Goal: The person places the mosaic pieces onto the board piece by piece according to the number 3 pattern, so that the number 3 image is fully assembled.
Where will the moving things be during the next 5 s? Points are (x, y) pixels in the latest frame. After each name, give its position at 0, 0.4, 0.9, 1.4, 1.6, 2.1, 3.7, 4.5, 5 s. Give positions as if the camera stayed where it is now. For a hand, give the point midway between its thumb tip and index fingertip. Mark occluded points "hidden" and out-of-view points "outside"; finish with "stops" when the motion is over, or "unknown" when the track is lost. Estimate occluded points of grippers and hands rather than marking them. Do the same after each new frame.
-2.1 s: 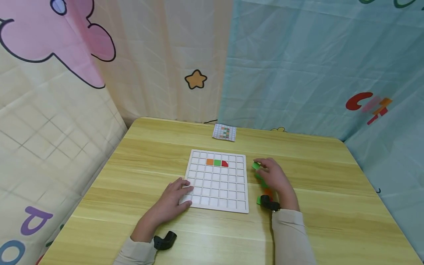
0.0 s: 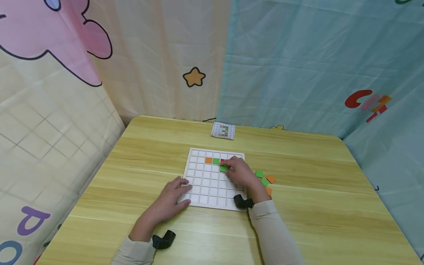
green square tile: (259, 174) (259, 174) (259, 174) hidden hidden hidden (258, 174) (249, 170) (236, 170)
right hand: (222, 169) (222, 169) (223, 167) (234, 167) (238, 167) (244, 168) (256, 174) (247, 171) (233, 172)

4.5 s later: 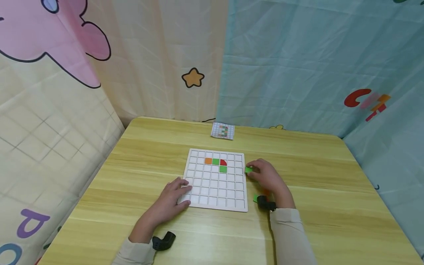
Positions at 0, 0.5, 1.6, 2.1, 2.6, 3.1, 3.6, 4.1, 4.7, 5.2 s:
green square tile: (248, 170) (235, 171) (216, 173) stops
right hand: (246, 171) (232, 173) (213, 175) (212, 176) (212, 177) (212, 176) (222, 171) (249, 170) (269, 176) (270, 179)

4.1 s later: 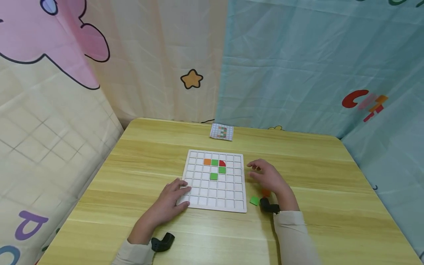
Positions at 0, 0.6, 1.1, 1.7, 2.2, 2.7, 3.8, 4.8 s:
orange square tile: (270, 180) (270, 180) (269, 179) (269, 179) (270, 179) (270, 179) (267, 176) (238, 173)
right hand: (247, 171) (268, 176) (269, 180) (268, 181) (269, 181) (269, 181) (266, 176) (237, 174)

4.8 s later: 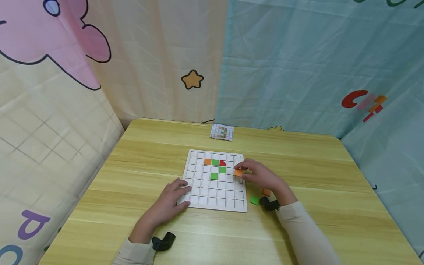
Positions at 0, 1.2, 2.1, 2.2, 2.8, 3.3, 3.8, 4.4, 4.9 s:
orange square tile: (239, 172) (223, 177) stops
right hand: (237, 174) (220, 178) (224, 177) (227, 176) (253, 182) (263, 184) stops

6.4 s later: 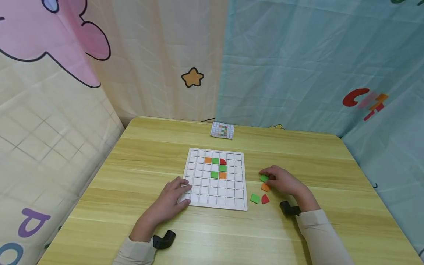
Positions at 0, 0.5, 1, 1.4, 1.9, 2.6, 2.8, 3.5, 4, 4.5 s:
green square tile: (264, 178) (265, 179) (265, 177) (264, 177) (263, 176) (251, 174) (245, 175) (232, 177) (225, 181) (223, 183)
right hand: (262, 179) (263, 180) (264, 177) (264, 178) (263, 178) (249, 175) (244, 176) (230, 179) (223, 183) (221, 185)

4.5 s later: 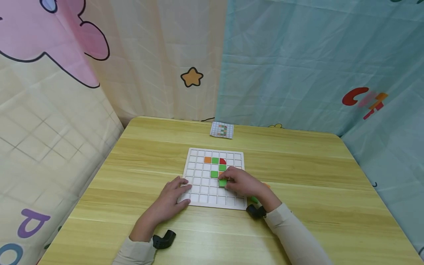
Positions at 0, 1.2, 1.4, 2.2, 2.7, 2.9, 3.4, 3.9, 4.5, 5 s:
orange square tile: (265, 187) (265, 187) (265, 187) (265, 187) (265, 188) (265, 187) (265, 187) (265, 187) (265, 187) (256, 181)
right hand: (221, 184) (224, 183) (227, 182) (255, 188) (265, 191) (266, 189) (265, 188) (265, 189) (265, 188) (256, 183)

